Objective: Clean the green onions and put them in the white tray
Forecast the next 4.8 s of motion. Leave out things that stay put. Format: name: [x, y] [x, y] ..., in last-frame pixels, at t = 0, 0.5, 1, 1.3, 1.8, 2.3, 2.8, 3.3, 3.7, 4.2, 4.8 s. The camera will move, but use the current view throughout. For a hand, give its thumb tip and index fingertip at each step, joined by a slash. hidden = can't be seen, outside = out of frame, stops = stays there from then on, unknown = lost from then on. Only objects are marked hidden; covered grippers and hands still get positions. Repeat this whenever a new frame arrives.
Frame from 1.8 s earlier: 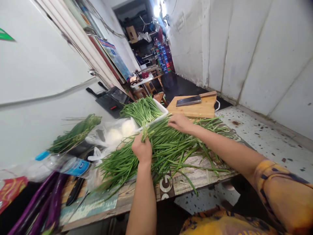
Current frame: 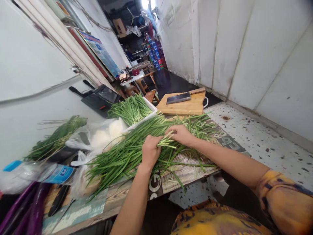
bunch of green onions: [155, 144] [150, 148] [136, 141] [137, 139] [143, 139] [144, 141] [148, 140] [147, 140] [138, 138] [114, 144] [123, 142]
left hand: [159, 142]/[164, 137] [161, 144]/[159, 151] [147, 135]/[149, 138] [144, 132]/[145, 131] [149, 133]/[150, 131] [152, 133]/[153, 130] [159, 133]/[159, 137] [158, 133]/[158, 138] [147, 130]/[148, 133] [116, 132]/[119, 135] [124, 131]/[125, 131]
right hand: [166, 135]/[166, 135] [166, 142]/[166, 144] [169, 123]/[169, 121] [175, 135]/[171, 137] [171, 122]/[172, 125] [161, 124]/[162, 123] [157, 131]/[160, 131] [167, 121]/[170, 126] [160, 143]/[158, 133] [177, 166]/[168, 148] [168, 131]/[170, 133]

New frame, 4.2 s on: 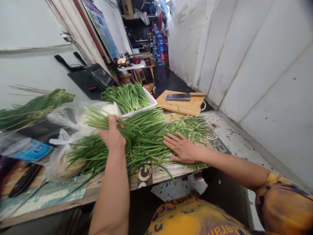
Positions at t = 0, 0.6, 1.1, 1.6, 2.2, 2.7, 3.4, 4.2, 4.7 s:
bunch of green onions: [110, 127] [121, 127] [136, 127] [143, 130] [139, 127] [111, 127] [83, 114] [129, 129] [149, 140]
loose green onion trimmings: [191, 132] [191, 132] [191, 132] [191, 132] [191, 132] [191, 132] [191, 132] [183, 120] [187, 127]
left hand: [115, 115]/[117, 119] [124, 115]/[124, 117] [146, 121]/[146, 121] [153, 126]/[153, 125] [151, 124]/[151, 123] [120, 113]/[117, 115] [92, 98]/[86, 102] [142, 120]/[147, 117] [159, 137]/[162, 136]
right hand: [169, 160]/[163, 142] [165, 126]/[166, 128] [161, 119]/[159, 120] [166, 114]/[163, 113] [146, 119]/[150, 123] [170, 155]/[160, 137] [162, 156]/[156, 134] [179, 117]/[179, 124] [190, 121]/[198, 109]

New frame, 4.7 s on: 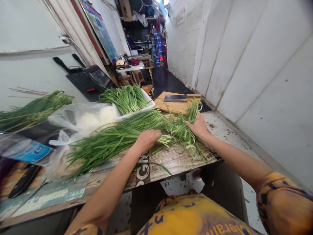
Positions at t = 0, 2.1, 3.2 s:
bunch of green onions: [147, 140] [136, 128] hidden
left hand: [156, 138]/[159, 137] [154, 124]/[147, 127] unknown
right hand: [187, 121]/[194, 110] [194, 128]/[184, 124] [191, 127]/[184, 124]

